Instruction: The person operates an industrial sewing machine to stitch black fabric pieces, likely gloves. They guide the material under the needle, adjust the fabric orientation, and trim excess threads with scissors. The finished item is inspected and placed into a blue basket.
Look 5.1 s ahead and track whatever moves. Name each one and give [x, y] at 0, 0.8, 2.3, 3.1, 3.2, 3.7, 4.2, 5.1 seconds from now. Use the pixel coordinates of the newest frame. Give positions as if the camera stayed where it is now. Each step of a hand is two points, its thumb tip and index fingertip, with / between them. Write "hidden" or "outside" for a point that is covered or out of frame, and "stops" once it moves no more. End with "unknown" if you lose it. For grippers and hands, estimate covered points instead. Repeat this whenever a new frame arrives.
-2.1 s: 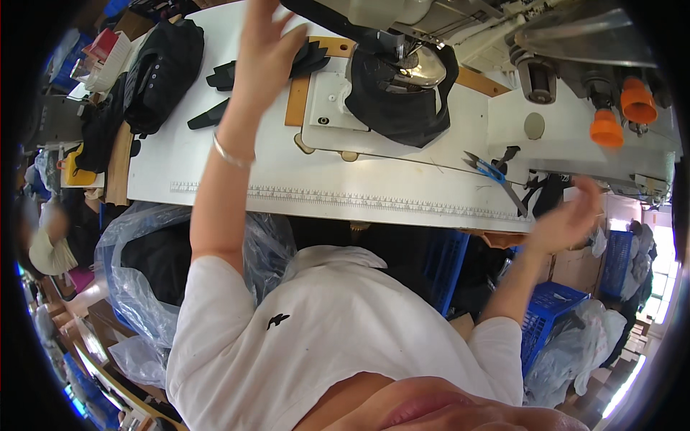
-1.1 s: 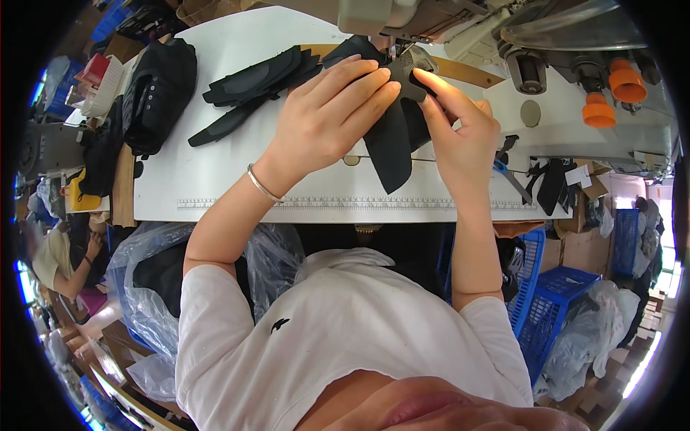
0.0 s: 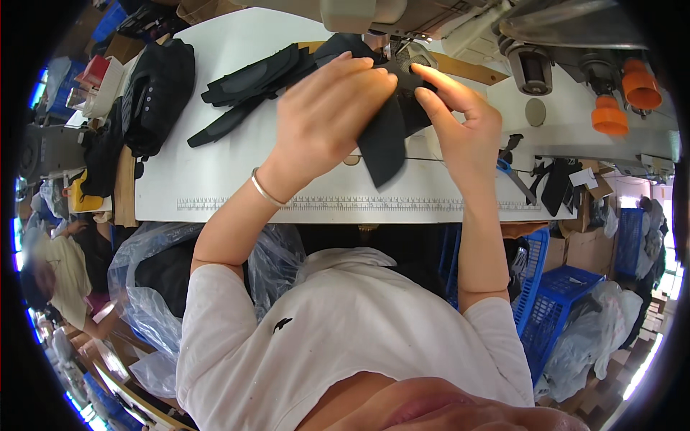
black fabric shoe upper: [390, 111] [388, 107] [384, 106] [385, 103] [387, 104] [391, 80] [379, 72] [382, 72]
left hand: [370, 99]/[381, 77] [372, 111]/[392, 92] [363, 99]/[385, 83] [357, 117]/[380, 79] [364, 135]/[382, 82] [379, 102]/[387, 82] [376, 100]/[387, 74] [380, 105]/[393, 80]
right hand: [419, 94]/[416, 68] [417, 99]/[415, 70] [406, 120]/[413, 68] [398, 117]/[416, 66] [398, 116]/[414, 66] [395, 113]/[411, 65] [389, 105]/[410, 58] [408, 108]/[413, 64]

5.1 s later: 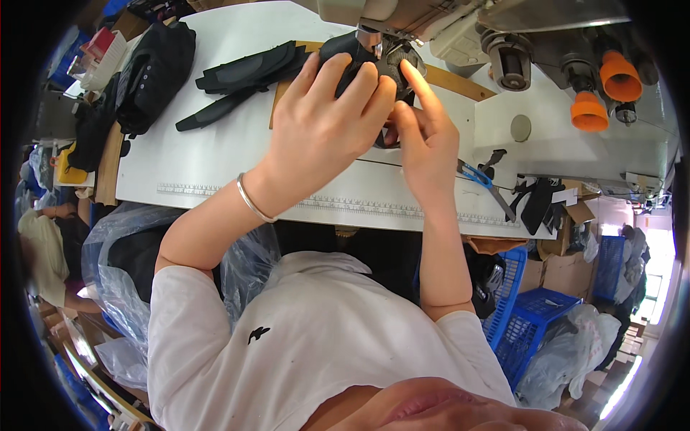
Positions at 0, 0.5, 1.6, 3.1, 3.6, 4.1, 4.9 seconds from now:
black fabric shoe upper: [372, 73] [372, 76] [373, 102] [367, 117] [357, 108] [354, 95] [373, 112]
left hand: [365, 104]/[380, 81] [365, 109]/[377, 80] [357, 89]/[373, 70] [356, 71]/[365, 56] [329, 55]/[341, 45] [324, 68]/[358, 37] [361, 75]/[364, 62]
right hand: [394, 111]/[403, 69] [405, 106]/[401, 67] [405, 103]/[402, 62] [406, 90]/[398, 58] [403, 102]/[398, 68] [379, 109]/[371, 82] [661, 195]/[653, 191]

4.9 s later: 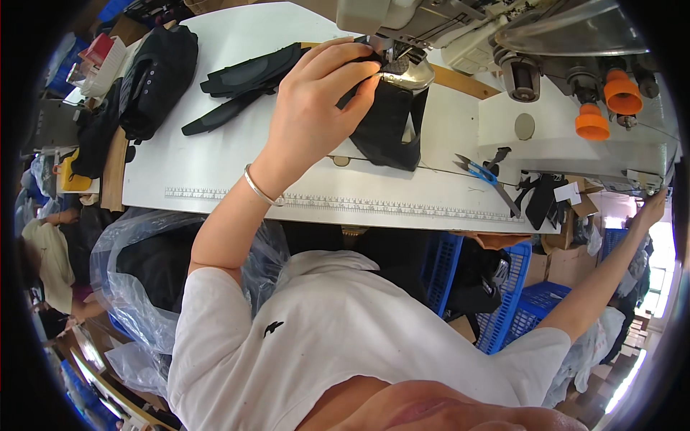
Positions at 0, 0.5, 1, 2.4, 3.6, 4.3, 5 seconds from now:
black fabric shoe upper: [383, 116] [378, 118] [377, 119] [387, 105] [389, 104] [388, 104] [400, 95]
left hand: [370, 79]/[373, 67] [366, 78]/[372, 62] [367, 76]/[369, 65] [343, 93]/[382, 71] [349, 92]/[383, 71] [348, 89]/[384, 68] [384, 120]/[396, 92]
right hand: [661, 187]/[653, 184] [659, 189]/[656, 184] [656, 190]/[652, 185] [391, 133]/[400, 80] [402, 141]/[401, 87] [399, 137]/[403, 85] [419, 107]/[413, 65]

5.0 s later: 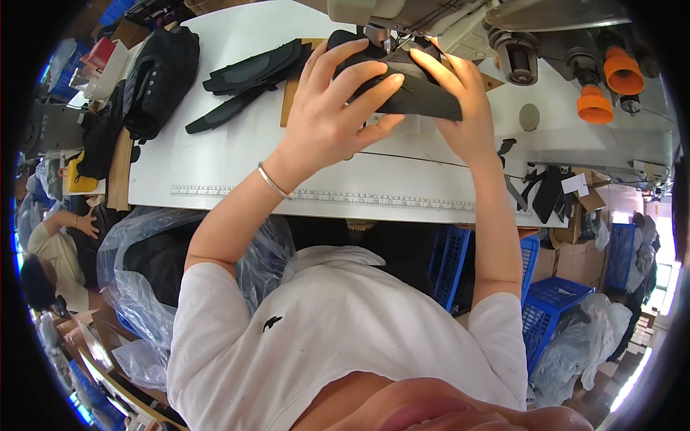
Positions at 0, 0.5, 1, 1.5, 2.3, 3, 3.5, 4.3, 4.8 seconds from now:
black fabric shoe upper: [401, 86] [401, 77] [397, 77] [399, 73] [395, 72] [392, 77] [404, 79] [407, 87] [403, 105]
left hand: [386, 112]/[396, 83] [414, 106]/[403, 79] [418, 103]/[406, 77] [421, 100]/[404, 80] [422, 98]/[406, 74] [396, 99]/[396, 75] [387, 90]/[395, 70] [377, 98]/[395, 69] [363, 98]/[384, 72]
right hand: [422, 99]/[413, 56] [439, 77]/[432, 61] [445, 78]/[441, 62] [450, 71]/[450, 51] [456, 68]/[456, 50] [463, 95]/[458, 76] [452, 100]/[439, 72] [432, 126]/[415, 73] [411, 117]/[408, 74]

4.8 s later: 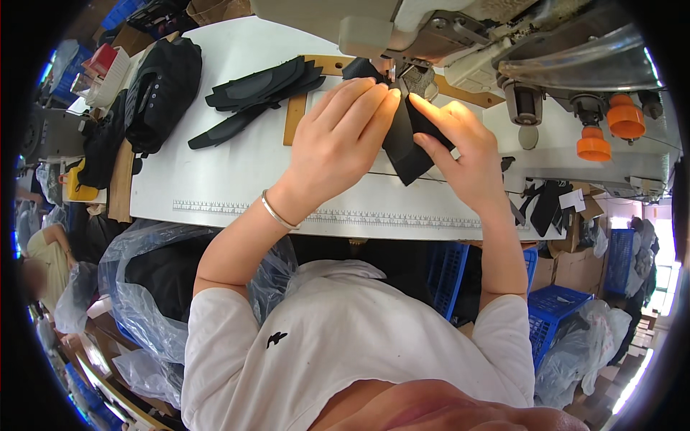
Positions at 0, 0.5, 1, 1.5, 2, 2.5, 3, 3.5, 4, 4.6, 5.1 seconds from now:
black fabric shoe upper: [408, 129] [402, 133] [403, 138] [402, 135] [405, 136] [408, 134] [414, 136] [419, 102] [419, 95] [411, 84] [398, 71]
left hand: [369, 122]/[390, 97] [364, 107]/[384, 90] [372, 102]/[383, 93] [366, 98]/[381, 90] [364, 103]/[379, 90] [360, 103]/[377, 90] [358, 94]/[375, 78] [361, 90]/[372, 79] [361, 97]/[382, 84] [365, 97]/[382, 84] [326, 24]/[332, 26]
right hand: [415, 141]/[413, 98] [410, 167]/[412, 132] [407, 169]/[409, 137] [411, 158]/[411, 128] [416, 143]/[416, 115] [420, 127]/[419, 101] [419, 113]/[422, 92] [409, 148]/[404, 102] [439, 132]/[415, 96] [457, 105]/[428, 77] [451, 98]/[424, 69]

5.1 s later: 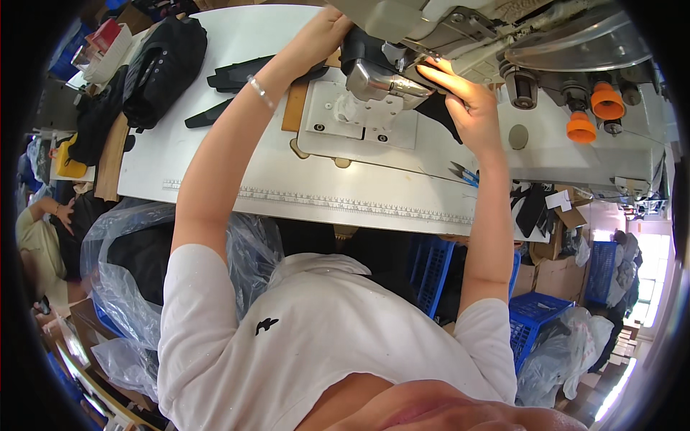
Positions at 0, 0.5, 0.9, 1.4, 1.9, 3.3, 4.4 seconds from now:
black fabric shoe upper: [399, 67] [278, 102] [237, 144] [271, 140] [290, 105] [316, 179] [362, 175]
left hand: [335, 17]/[340, 20] [205, 80]/[256, 71] [101, 179]/[182, 73] [235, 116]/[221, 123] [228, 126]/[217, 143] [331, 214]/[330, 185] [366, 186]/[382, 164]
right hand: [447, 96]/[425, 67] [318, 90]/[297, 84] [311, 93]/[290, 90] [331, 97]/[310, 88] [334, 105]/[317, 91] [419, 182]/[413, 187] [445, 214]/[453, 207]

